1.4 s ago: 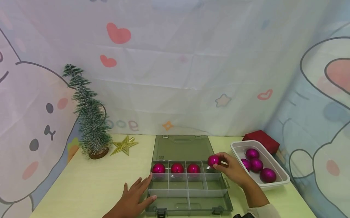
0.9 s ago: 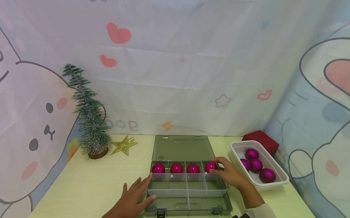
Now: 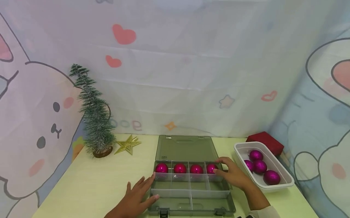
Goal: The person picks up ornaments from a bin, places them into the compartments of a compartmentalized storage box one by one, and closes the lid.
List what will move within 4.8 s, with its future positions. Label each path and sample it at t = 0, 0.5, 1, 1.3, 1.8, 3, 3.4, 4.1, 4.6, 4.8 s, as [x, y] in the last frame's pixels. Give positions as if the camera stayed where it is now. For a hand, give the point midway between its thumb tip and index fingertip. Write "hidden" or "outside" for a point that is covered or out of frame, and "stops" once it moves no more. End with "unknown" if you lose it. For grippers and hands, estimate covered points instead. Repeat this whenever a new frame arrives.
purple ball ornament: [249, 166] [249, 166] [249, 166] [249, 166] [249, 166] [249, 165] [249, 163] [253, 155] [253, 153] [254, 151]
right hand: [209, 162] [219, 154] [235, 150] [240, 150] [245, 154] [242, 162] [244, 159] [250, 150] [248, 147] [247, 146]

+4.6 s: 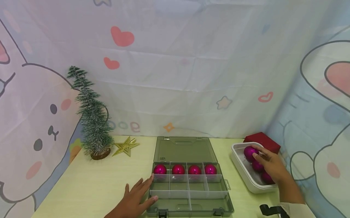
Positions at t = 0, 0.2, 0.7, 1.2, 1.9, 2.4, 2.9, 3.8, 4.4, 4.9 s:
purple ball ornament: [250, 153] [251, 151] [242, 149] [232, 149] [211, 154] [195, 158] [180, 162] [164, 177] [161, 180] [159, 184]
right hand: [245, 147] [244, 146] [238, 145] [229, 147] [209, 152] [194, 155] [180, 159] [164, 171] [162, 174] [163, 176]

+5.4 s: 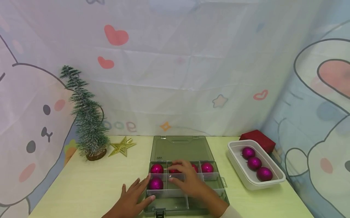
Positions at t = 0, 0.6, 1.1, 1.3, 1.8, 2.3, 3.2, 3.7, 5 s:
purple ball ornament: [254, 163] [254, 163] [254, 163] [254, 163] [254, 163] [253, 163] [253, 160] [249, 156] [196, 161]
right hand: [168, 170] [191, 161] [217, 153] [228, 151] [242, 152] [244, 156] [246, 155] [244, 151] [195, 156]

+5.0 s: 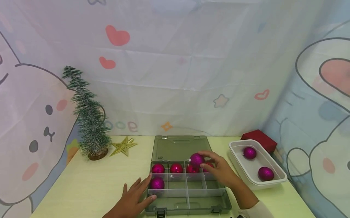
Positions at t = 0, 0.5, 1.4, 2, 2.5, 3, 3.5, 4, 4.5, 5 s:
purple ball ornament: [197, 160] [182, 170] [178, 178] [177, 183] stops
right hand: [196, 156] [182, 164] [178, 172] [180, 173] [192, 165] [212, 158] [236, 155] [252, 159] [256, 164] [256, 167]

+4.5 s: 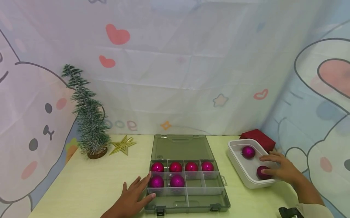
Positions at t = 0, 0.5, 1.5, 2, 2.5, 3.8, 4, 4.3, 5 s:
purple ball ornament: [264, 173] [264, 172] [254, 160] [253, 156] [252, 154] [217, 159] [211, 161] [204, 166] [197, 176]
right hand: [254, 163] [254, 167] [249, 154] [246, 152] [245, 150] [215, 155] [210, 157] [203, 161] [196, 171]

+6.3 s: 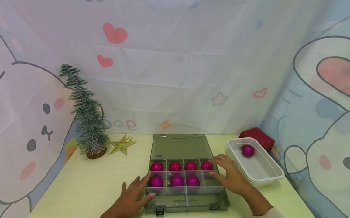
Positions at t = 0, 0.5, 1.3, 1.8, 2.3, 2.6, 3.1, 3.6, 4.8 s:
purple ball ornament: [247, 151] [247, 151] [247, 150] [248, 151] [246, 151] [243, 154] [246, 155] [248, 151] [226, 161]
right hand: [205, 164] [221, 153] [234, 145] [239, 146] [239, 148] [238, 150] [240, 150] [243, 146] [222, 156]

